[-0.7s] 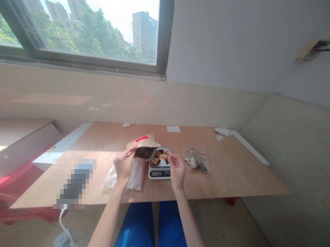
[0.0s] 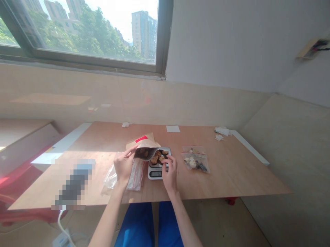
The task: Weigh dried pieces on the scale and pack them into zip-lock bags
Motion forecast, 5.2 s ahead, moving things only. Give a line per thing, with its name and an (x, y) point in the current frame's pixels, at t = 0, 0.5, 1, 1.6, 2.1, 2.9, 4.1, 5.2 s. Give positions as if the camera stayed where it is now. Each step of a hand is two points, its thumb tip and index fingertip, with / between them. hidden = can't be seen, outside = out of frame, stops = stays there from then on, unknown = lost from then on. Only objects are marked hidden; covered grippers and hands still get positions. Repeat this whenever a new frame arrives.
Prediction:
brown paper pouch with red label: (143, 145) (140, 145) (140, 146) (140, 147) (141, 146) (139, 131) stops
clear zip-lock bag with red seal: (126, 176) (126, 176) (126, 176) (126, 176) (126, 176) (126, 176) (126, 170) (134, 174)
left hand: (135, 150)/(137, 146) (132, 155)/(134, 150) (132, 156)/(134, 151) (132, 155)/(134, 150) (133, 155)/(135, 150) (125, 123)/(123, 120) (132, 173)/(130, 175) (147, 170)/(148, 175)
right hand: (165, 163)/(160, 163) (137, 159)/(134, 155) (139, 159)/(134, 159) (149, 168)/(147, 161) (163, 168)/(157, 166) (164, 166)/(160, 160) (170, 174)/(164, 172) (147, 169)/(143, 167)

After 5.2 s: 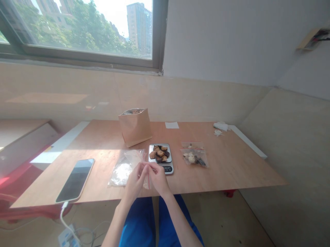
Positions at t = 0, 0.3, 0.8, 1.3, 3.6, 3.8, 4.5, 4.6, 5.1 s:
clear zip-lock bag with red seal: (132, 170) (134, 170) (141, 164) (142, 155) hidden (144, 163) (147, 164) (147, 165) (137, 162)
batch of brown dried slices: (159, 154) (159, 154) (159, 154) (159, 154) (160, 152) (160, 151) (152, 158) (153, 160) (138, 162)
left hand: (146, 166)/(148, 171) (146, 165)/(148, 169) (144, 165)/(143, 168) (136, 157)/(134, 157) unknown
right hand: (146, 165)/(142, 163) (147, 165)/(143, 161) (150, 163)/(148, 159) (165, 154)/(162, 153) (165, 157)/(163, 153) (165, 152)/(166, 147) (150, 157)/(147, 156) (149, 157)/(146, 159) (161, 148)/(156, 143)

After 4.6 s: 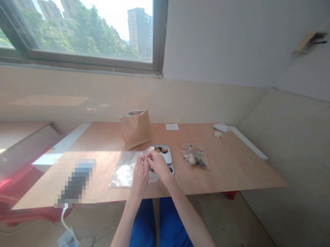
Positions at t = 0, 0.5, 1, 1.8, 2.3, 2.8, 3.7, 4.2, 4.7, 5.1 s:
clear zip-lock bag with red seal: (148, 166) (138, 163) (139, 162) (141, 164) (141, 164) (142, 165) (149, 168) (148, 170) (147, 167) (146, 164)
batch of brown dried slices: (154, 161) (139, 164) (140, 164) (142, 164) (143, 166) (144, 166) (149, 162) (147, 164) stops
left hand: (146, 159)/(147, 161) (129, 158)/(129, 161) (130, 159)/(131, 161) (135, 159)/(136, 160) (133, 160)/(133, 161) (133, 159)/(134, 162) (142, 161)/(142, 163) (142, 161)/(144, 161) unknown
right hand: (149, 158)/(146, 161) (162, 149)/(157, 144) (164, 151)/(160, 150) (141, 172)/(142, 170) (153, 157)/(152, 150) (157, 151)/(157, 148) (146, 157)/(145, 154) (147, 163)/(144, 164) (150, 156)/(147, 152) (146, 171)/(152, 153)

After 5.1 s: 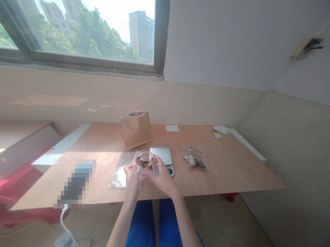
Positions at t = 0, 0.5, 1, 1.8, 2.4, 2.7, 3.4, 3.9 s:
clear zip-lock bag with red seal: (146, 165) (150, 169) (153, 169) stops
batch of brown dried slices: (146, 163) (150, 170) (153, 169) (155, 169) (155, 170) (153, 170) (155, 172) (156, 171)
left hand: (137, 161)/(135, 165) (135, 159)/(135, 157) (136, 160)/(137, 162) (139, 162)/(141, 161) (140, 161)/(142, 161) (138, 160)/(140, 160) (137, 160)/(139, 160) (138, 162)/(143, 159)
right hand: (147, 172)/(153, 154) (162, 161)/(154, 162) (170, 160)/(163, 160) (178, 156)/(169, 161) (178, 157)/(172, 161) (178, 157)/(171, 160) (179, 157)/(173, 162) (175, 157)/(172, 161)

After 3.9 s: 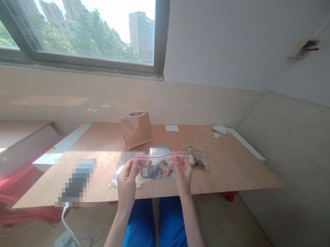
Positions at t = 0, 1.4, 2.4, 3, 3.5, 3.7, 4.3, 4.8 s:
clear zip-lock bag with red seal: (156, 167) (156, 168) (157, 170) (155, 173) stops
batch of brown dried slices: (156, 169) (156, 170) (156, 172) (155, 176) stops
left hand: (138, 160)/(143, 158) (141, 161)/(142, 161) (144, 163)/(144, 162) (143, 164)/(142, 165) (147, 165)/(146, 163) (145, 166)/(144, 164) (151, 167)/(152, 166) (153, 165)/(154, 164)
right hand: (175, 156)/(172, 160) (173, 158)/(171, 159) (168, 159)/(167, 159) (164, 162)/(163, 162) (163, 162)/(161, 163) (162, 163)/(160, 164) stops

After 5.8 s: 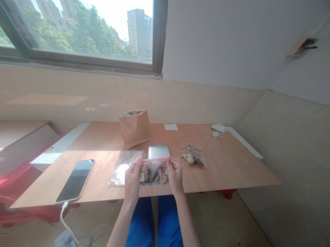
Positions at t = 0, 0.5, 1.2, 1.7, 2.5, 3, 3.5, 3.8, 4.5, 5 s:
brown paper pouch with red label: (135, 129) (135, 129) (135, 129) (136, 129) (143, 143) (144, 147) (144, 147) (143, 146) stops
clear zip-lock bag with red seal: (154, 172) (166, 173) (198, 163) (204, 163) stops
batch of brown dried slices: (154, 175) (167, 178) (200, 166) (206, 168) (204, 164) stops
small handful of dried slices: hidden hidden hidden hidden hidden hidden hidden hidden (154, 159) (157, 152)
right hand: (168, 157)/(159, 165) (187, 152)/(177, 164) (183, 157)/(184, 152) (190, 157)/(189, 154) (147, 155)/(142, 153) unknown

